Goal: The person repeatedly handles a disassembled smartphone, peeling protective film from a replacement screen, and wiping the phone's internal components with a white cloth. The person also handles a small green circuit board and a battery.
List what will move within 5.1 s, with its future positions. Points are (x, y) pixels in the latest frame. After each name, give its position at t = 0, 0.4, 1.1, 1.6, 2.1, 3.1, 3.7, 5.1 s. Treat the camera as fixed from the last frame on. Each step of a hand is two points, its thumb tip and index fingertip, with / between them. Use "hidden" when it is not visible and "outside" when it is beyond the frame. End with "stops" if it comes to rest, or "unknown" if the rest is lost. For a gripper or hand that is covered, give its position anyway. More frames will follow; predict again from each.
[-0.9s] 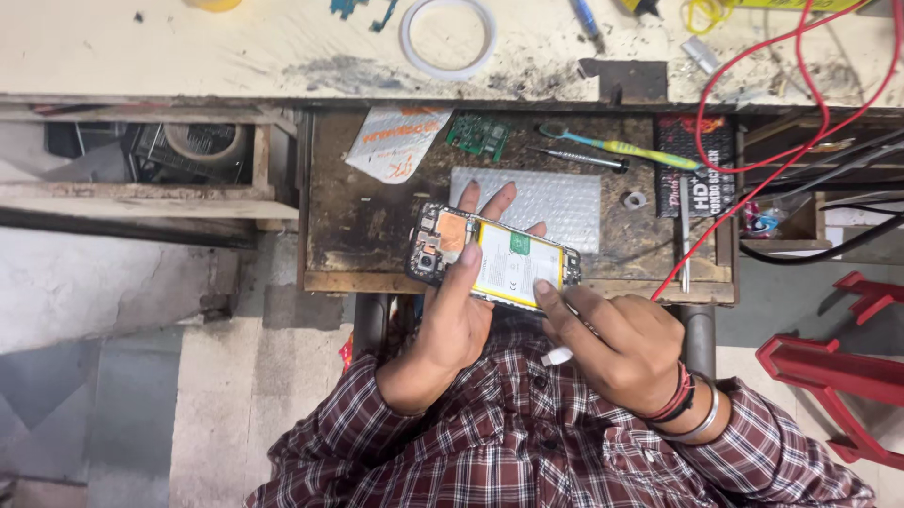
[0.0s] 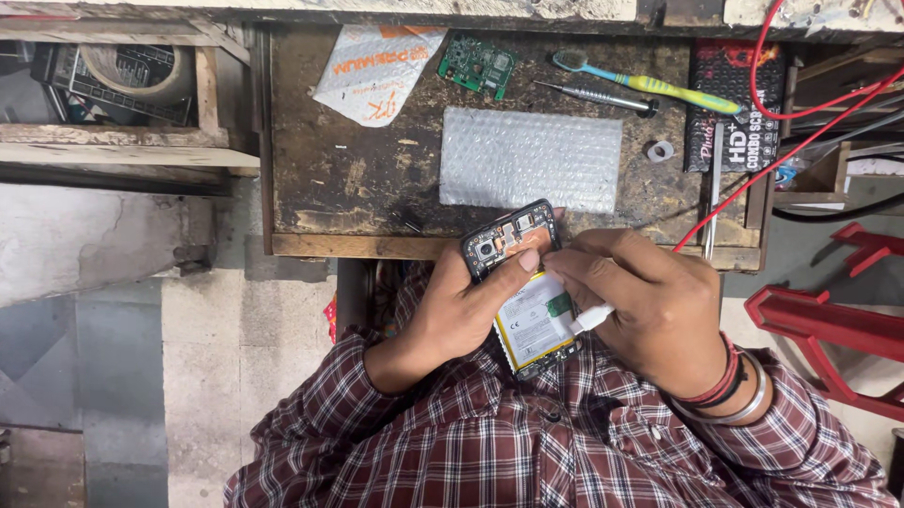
disassembled smartphone: (525, 292) (530, 295) (535, 299) (536, 303) (535, 303) (533, 288) (538, 252) (543, 255)
red cable with white plug: (592, 317) (584, 300) (592, 345) (594, 338) (590, 317) (629, 334) (647, 302) (639, 266)
left hand: (532, 258)/(547, 241) (540, 264)/(554, 253) (545, 269)/(558, 258) (548, 274)/(563, 261) (548, 276)/(555, 283) (539, 255)/(558, 237) (543, 227)/(566, 206) (542, 217)/(560, 217)
right hand: (565, 277)/(557, 254) (577, 278)/(563, 252) (586, 301)/(569, 267) (591, 296)/(571, 268) (587, 288)/(572, 266) (575, 272)/(591, 259) (585, 239)/(601, 226) (601, 243)/(606, 226)

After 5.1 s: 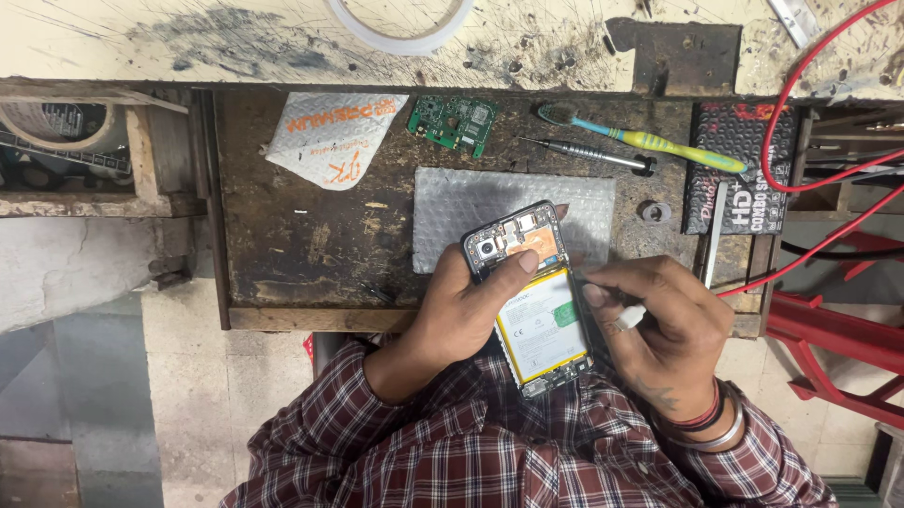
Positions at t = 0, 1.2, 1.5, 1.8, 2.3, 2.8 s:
disassembled smartphone: (531, 298) (555, 293) (558, 294) (556, 293) (552, 295) (530, 299)
red cable with white plug: (631, 316) (642, 278) (650, 276) (648, 274) (651, 290) (580, 357)
left hand: (530, 260)/(549, 254) (559, 256)/(565, 258) (563, 256)/(571, 251) (563, 254)/(573, 247) (558, 264)/(577, 250) (541, 276)/(570, 239)
right hand: (592, 288)/(597, 272) (598, 259)/(605, 249) (603, 260)/(610, 249) (602, 261)/(609, 249) (603, 271)/(611, 259) (574, 318)/(568, 284)

